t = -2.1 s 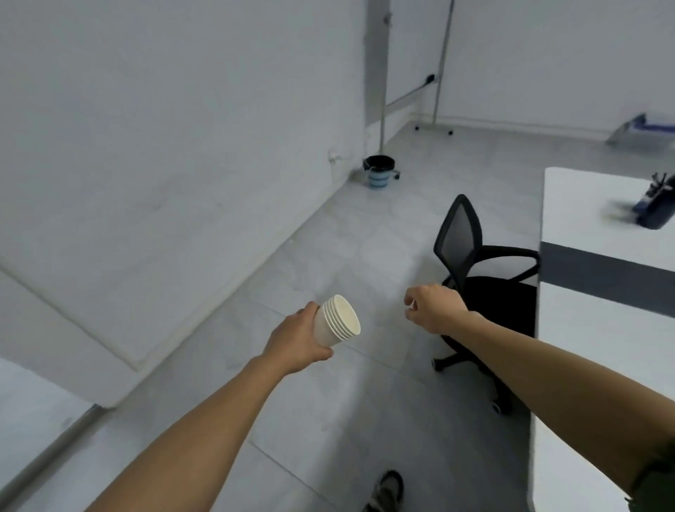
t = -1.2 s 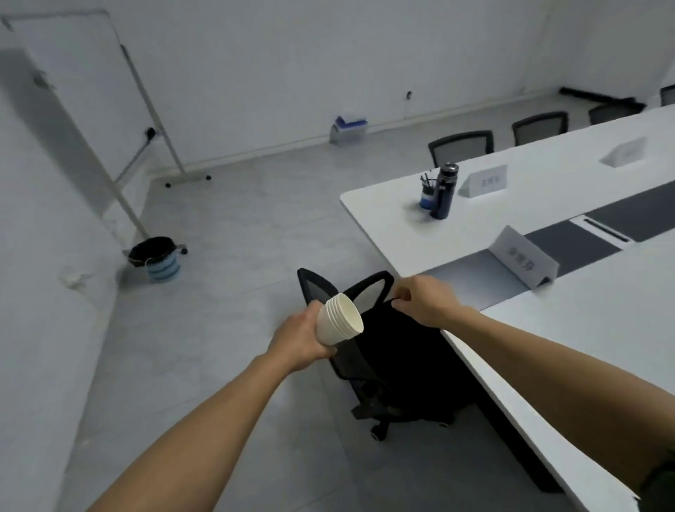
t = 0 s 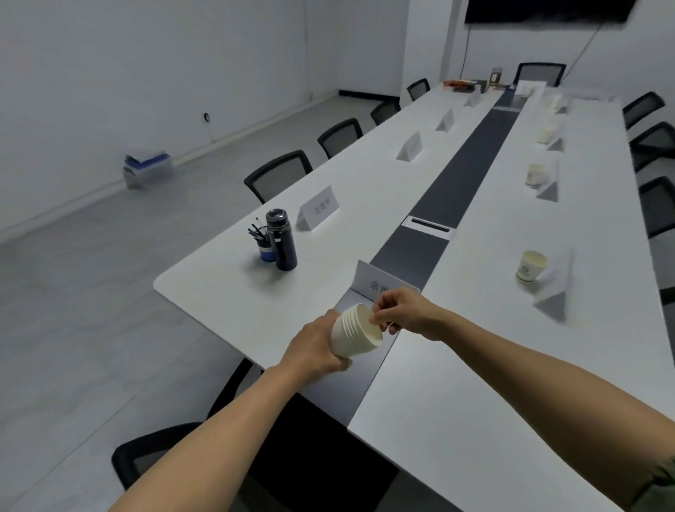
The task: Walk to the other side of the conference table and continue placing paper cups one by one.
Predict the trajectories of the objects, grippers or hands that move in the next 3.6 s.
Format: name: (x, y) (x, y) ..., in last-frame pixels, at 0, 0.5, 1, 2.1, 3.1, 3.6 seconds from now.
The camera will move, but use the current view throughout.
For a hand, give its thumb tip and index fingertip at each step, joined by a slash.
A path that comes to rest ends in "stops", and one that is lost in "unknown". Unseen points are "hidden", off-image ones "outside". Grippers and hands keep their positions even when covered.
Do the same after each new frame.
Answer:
stack of white paper cups: (355, 330) (354, 301) (359, 314) (195, 387) outside outside
white paper cup: hidden (401, 234) (405, 258) (386, 274) hidden hidden
left hand: (350, 362)/(343, 329) (353, 324)/(344, 298) (362, 333)/(352, 312) (201, 422)/(183, 381) outside outside
right hand: (372, 319)/(373, 321) (421, 239)/(420, 240) (416, 267)/(418, 267) (291, 296)/(291, 294) outside outside

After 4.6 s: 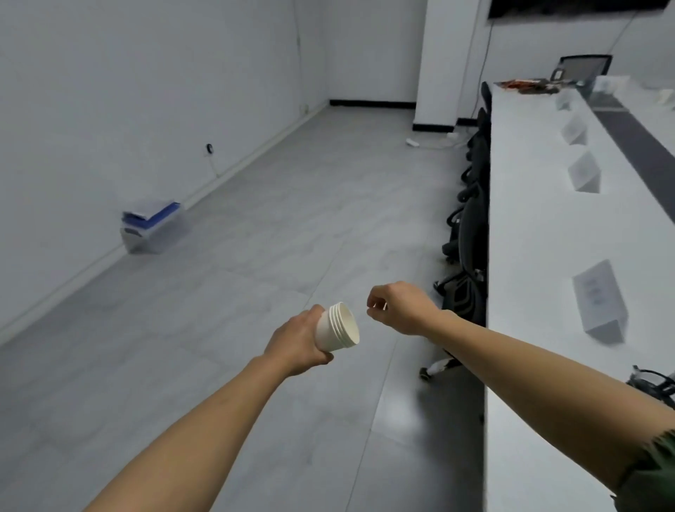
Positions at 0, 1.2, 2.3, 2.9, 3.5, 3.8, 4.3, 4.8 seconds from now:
stack of white paper cups: (336, 327) (471, 177) (578, 197) (602, 217) (609, 227) (598, 231) (587, 228) (565, 180)
white paper cup: hidden hidden hidden hidden (632, 249) (673, 283) (656, 303) (655, 301)
left hand: (332, 356)/(326, 318) (457, 187)/(469, 174) (557, 197)/(582, 195) (579, 215)/(606, 215) (586, 225)/(612, 226) (576, 228)/(600, 229) (567, 225)/(588, 226) (546, 183)/(565, 178)
right hand: (368, 306)/(370, 305) (495, 185)/(497, 189) (586, 201)/(588, 204) (611, 227)/(615, 224) (646, 245)/(646, 244) outside (658, 298)/(671, 312) (635, 210)/(636, 213)

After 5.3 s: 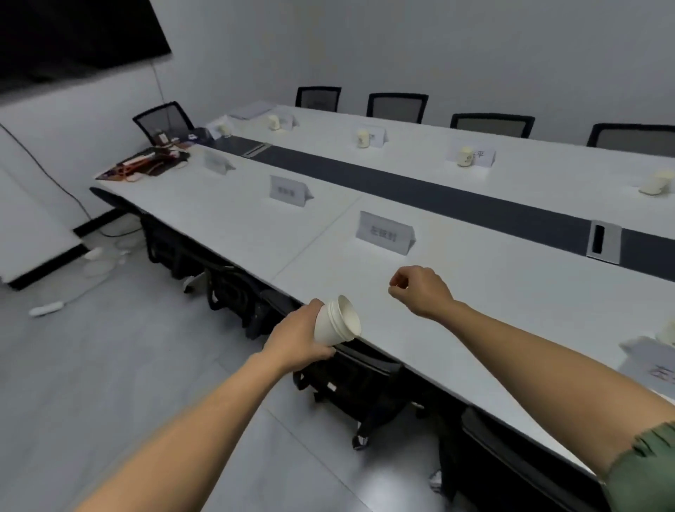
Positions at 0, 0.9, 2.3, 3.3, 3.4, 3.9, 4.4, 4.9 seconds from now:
stack of white paper cups: (336, 322) (234, 245) (337, 193) (324, 223) (323, 221) (289, 204) (177, 202) (151, 194)
white paper cup: hidden hidden (358, 199) (397, 217) stops
left hand: (333, 351)/(327, 317) (231, 263)/(228, 242) (330, 203)/(340, 188) (317, 229)/(323, 219) (316, 228)/(323, 217) (285, 214)/(288, 199) (173, 213)/(177, 197) (148, 203)/(152, 188)
right hand: (393, 289)/(392, 289) (252, 229)/(255, 231) (360, 189)/(358, 189) (400, 209)/(403, 213) (401, 206)/(404, 212) (328, 189)/(330, 189) (200, 192)/(205, 195) (165, 185)/(170, 187)

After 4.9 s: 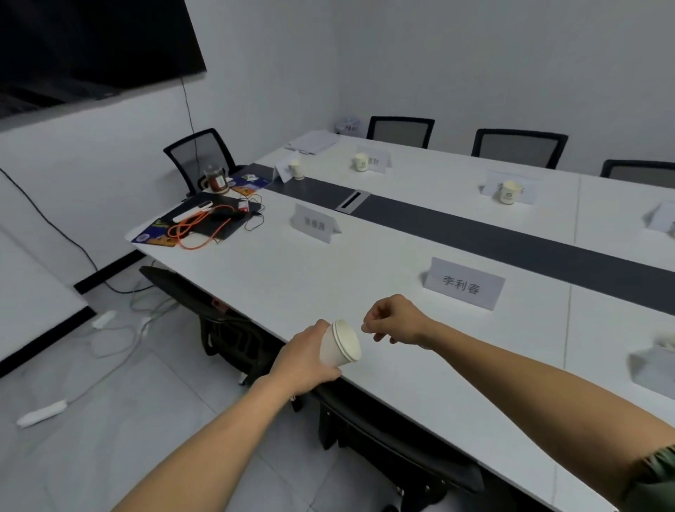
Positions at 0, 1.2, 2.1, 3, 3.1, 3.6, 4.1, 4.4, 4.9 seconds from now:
stack of white paper cups: (339, 345) (382, 250) (395, 260) (389, 277) (389, 275) (340, 271) (222, 259) (181, 249) (191, 219)
white paper cup: hidden hidden (456, 236) (470, 261) stops
left hand: (342, 370)/(333, 330) (373, 263)/(381, 243) (391, 271)/(396, 253) (386, 287)/(390, 270) (386, 285)/(390, 269) (338, 282)/(341, 262) (217, 273)/(221, 251) (179, 262)/(182, 241) (189, 230)/(191, 212)
right hand: (364, 329)/(370, 329) (394, 251)/(396, 252) (470, 235)/(469, 235) (482, 254)/(487, 256) (483, 248)/(485, 250) (408, 236)/(406, 238) (264, 237)/(265, 239) (211, 233)/(214, 234) (204, 218)/(205, 220)

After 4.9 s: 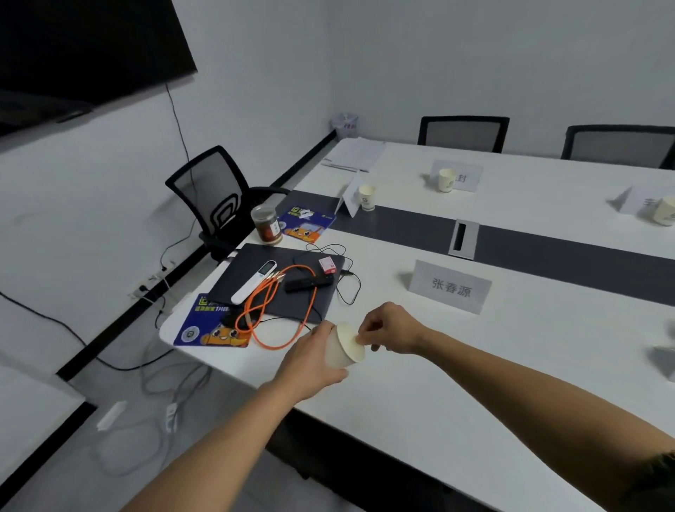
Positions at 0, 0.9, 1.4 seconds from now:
stack of white paper cups: (344, 346) (412, 266) (455, 248)
left hand: (349, 370)/(337, 331) (357, 304)/(362, 285) (381, 304)/(383, 295)
right hand: (362, 339)/(365, 342) (433, 270)/(431, 273) (467, 249)/(472, 252)

